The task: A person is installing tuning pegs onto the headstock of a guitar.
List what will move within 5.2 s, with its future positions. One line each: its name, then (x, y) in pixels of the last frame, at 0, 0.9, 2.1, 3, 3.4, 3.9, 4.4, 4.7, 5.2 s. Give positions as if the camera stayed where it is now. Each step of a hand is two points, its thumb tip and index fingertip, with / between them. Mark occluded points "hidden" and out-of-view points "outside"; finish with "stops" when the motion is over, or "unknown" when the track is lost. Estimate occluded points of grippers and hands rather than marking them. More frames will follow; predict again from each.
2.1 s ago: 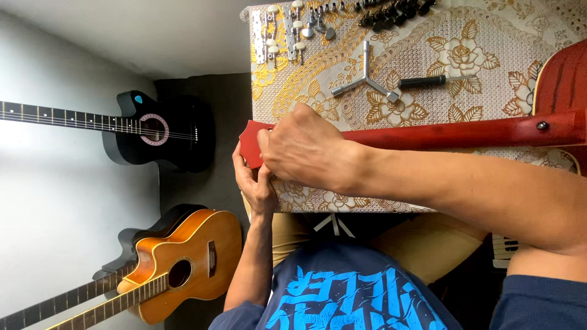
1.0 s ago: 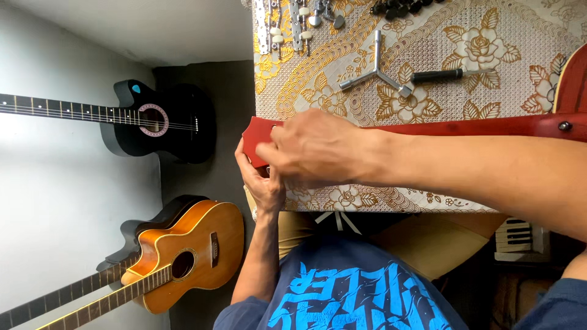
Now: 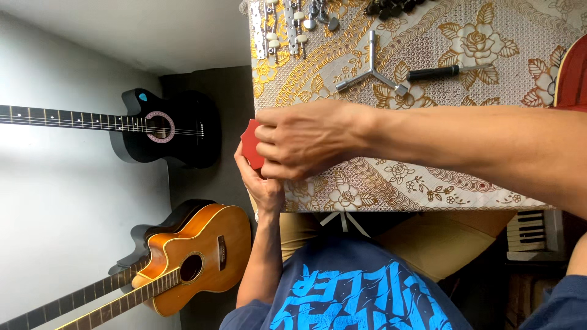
left hand: (283, 159)/(246, 139) (293, 157)/(244, 139) (279, 159)/(246, 144) (266, 154)/(249, 137) (276, 152)/(255, 139) (288, 153)/(258, 140) (271, 154)/(256, 138) (279, 154)/(256, 138) (264, 150)/(255, 136)
right hand: (280, 159)/(279, 155) (280, 152)/(275, 146) (285, 170)/(287, 156) (286, 159)/(291, 148) (286, 170)/(288, 160) (293, 166)/(293, 157) (291, 156)/(291, 143) (284, 162)/(285, 152) (281, 164)/(288, 158)

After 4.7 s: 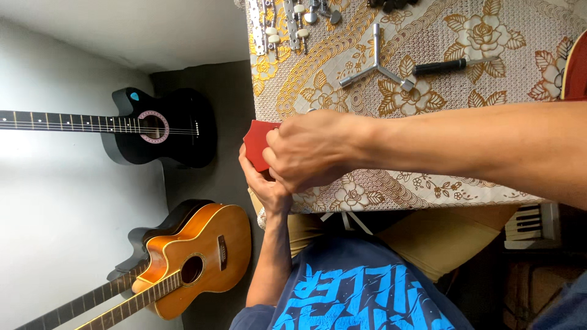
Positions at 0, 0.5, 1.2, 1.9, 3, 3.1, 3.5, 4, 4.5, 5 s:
small screwdriver with red and clear handle: hidden hidden (370, 164) (415, 164) (415, 163) (415, 162) (418, 163) (407, 165) (400, 166) (400, 164)
left hand: (283, 157)/(259, 140) (267, 153)/(257, 139) (282, 155)/(253, 137) (278, 161)/(262, 142) (276, 171)/(280, 176) (275, 172)/(279, 177) (271, 171)/(280, 177) (272, 167)/(280, 170) (271, 167)/(276, 170) (238, 181)/(273, 191)
right hand: (289, 166)/(290, 155) (287, 168)/(294, 161) (375, 166)/(368, 158) (416, 168)/(415, 163) (418, 164)/(418, 162) (418, 164)/(418, 161) (420, 164)/(419, 161) (414, 165)/(413, 161) (406, 165)/(406, 163) (373, 66)/(372, 65)

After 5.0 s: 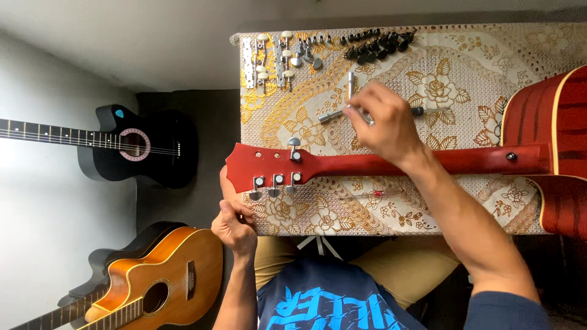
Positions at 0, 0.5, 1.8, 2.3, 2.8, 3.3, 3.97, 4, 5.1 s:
chrome tuning peg: (315, 60) (309, 58) (272, 140) (269, 148) (275, 153) (274, 150) stops
left hand: (220, 202)/(253, 213) (227, 200)/(253, 213) (228, 196)/(251, 211) (228, 195)/(251, 211) (228, 195)/(250, 211) (231, 190)/(247, 200) (239, 189)/(245, 188) (238, 189)/(245, 187) (228, 191)/(239, 199)
right hand: (348, 108)/(347, 107) (311, 64)/(317, 57) (278, 136)/(276, 141) (271, 144)/(277, 152) (273, 143)/(274, 156) (276, 152)/(270, 157) (274, 147)/(270, 148) (274, 147)/(270, 149) (318, 48)/(312, 54)

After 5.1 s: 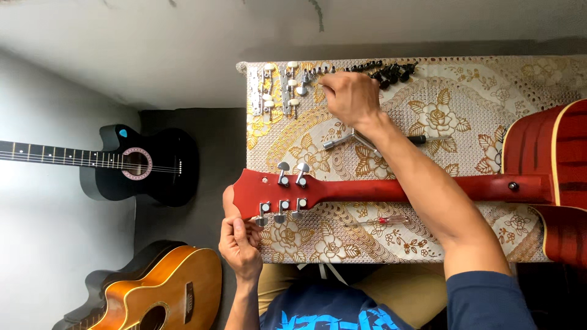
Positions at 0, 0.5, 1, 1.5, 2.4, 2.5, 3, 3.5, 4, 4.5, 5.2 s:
small screwdriver with red and clear handle: (382, 220) (382, 220) (382, 220) (382, 220) (382, 228) (380, 227) (354, 269) (350, 269) (354, 269) (353, 266) (385, 246)
left hand: (237, 220)/(247, 227) (235, 221)/(247, 227) (232, 223)/(243, 226) (310, 254)/(312, 247) (325, 257)/(326, 257) (323, 253)/(323, 251) (319, 253)/(314, 240) (321, 262)/(314, 246) (330, 271)/(328, 252) (327, 263)/(320, 249) (307, 191)/(319, 181)
right hand: (326, 81)/(319, 86) (319, 75)/(316, 83) (320, 85)/(319, 87) (342, 235)/(343, 234) (380, 236)/(381, 225) (386, 231)/(385, 226) (368, 276)/(357, 270) (372, 271)/(357, 268) (362, 273)/(342, 268) (359, 276)/(336, 268) (380, 253)/(355, 239)

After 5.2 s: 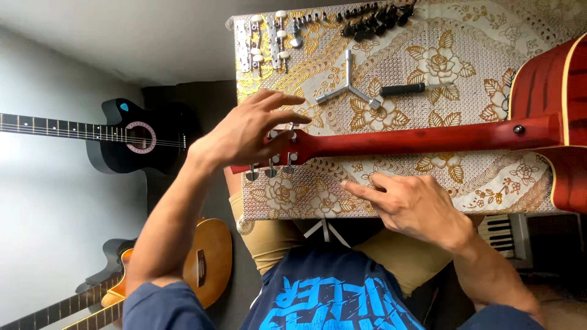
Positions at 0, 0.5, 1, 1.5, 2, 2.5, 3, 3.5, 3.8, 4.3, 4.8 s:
small screwdriver with red and clear handle: (374, 188) (374, 157) (342, 140) (343, 131) (336, 128) hidden hidden hidden hidden hidden hidden
left hand: (291, 133)/(304, 123) (292, 135)/(292, 130) (289, 133)/(294, 134) (290, 133)/(294, 136) (290, 132)/(292, 136) (279, 132)/(290, 120) (280, 132)/(291, 123) (286, 131)/(289, 125) (287, 133)/(288, 125) (287, 133)/(290, 125) (286, 133)/(292, 129)
right hand: (369, 196)/(345, 184) (375, 168)/(348, 155) (343, 143)/(325, 141) (341, 130)/(331, 133) (334, 128)/(323, 133) (311, 135)/(309, 141) (303, 137)/(311, 144) (316, 127)/(311, 135) (316, 125)/(309, 133) (310, 129)/(302, 135) (324, 131)/(296, 138)

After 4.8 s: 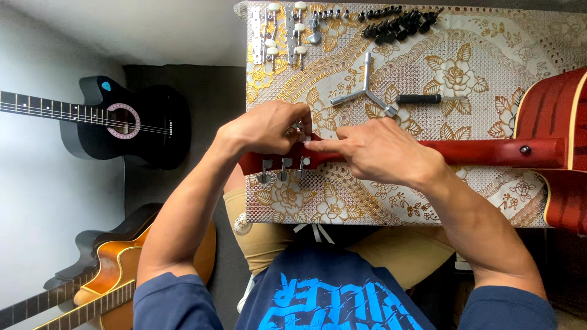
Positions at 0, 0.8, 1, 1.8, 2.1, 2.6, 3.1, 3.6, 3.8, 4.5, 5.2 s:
small screwdriver with red and clear handle: hidden (337, 130) (342, 136) hidden hidden hidden (326, 175) (343, 162) hidden hidden hidden
left hand: (302, 138)/(307, 133) (316, 132)/(316, 130) (318, 136)/(314, 133) (321, 137)/(313, 136) (315, 133)/(307, 133) (315, 143)/(309, 136) (319, 168)/(310, 160) (331, 164)/(331, 162) (324, 157)/(322, 155) (321, 162)/(320, 158) (322, 162)/(321, 159)
right hand: (348, 141)/(314, 145) (346, 133)/(317, 125) (349, 137)/(325, 132) (347, 142)/(327, 141) (348, 144)/(318, 140) (350, 145)/(317, 138) (336, 162)/(326, 168) (340, 164)/(335, 160) (355, 157)/(326, 145) (359, 161)/(329, 157) (357, 162)/(331, 160)

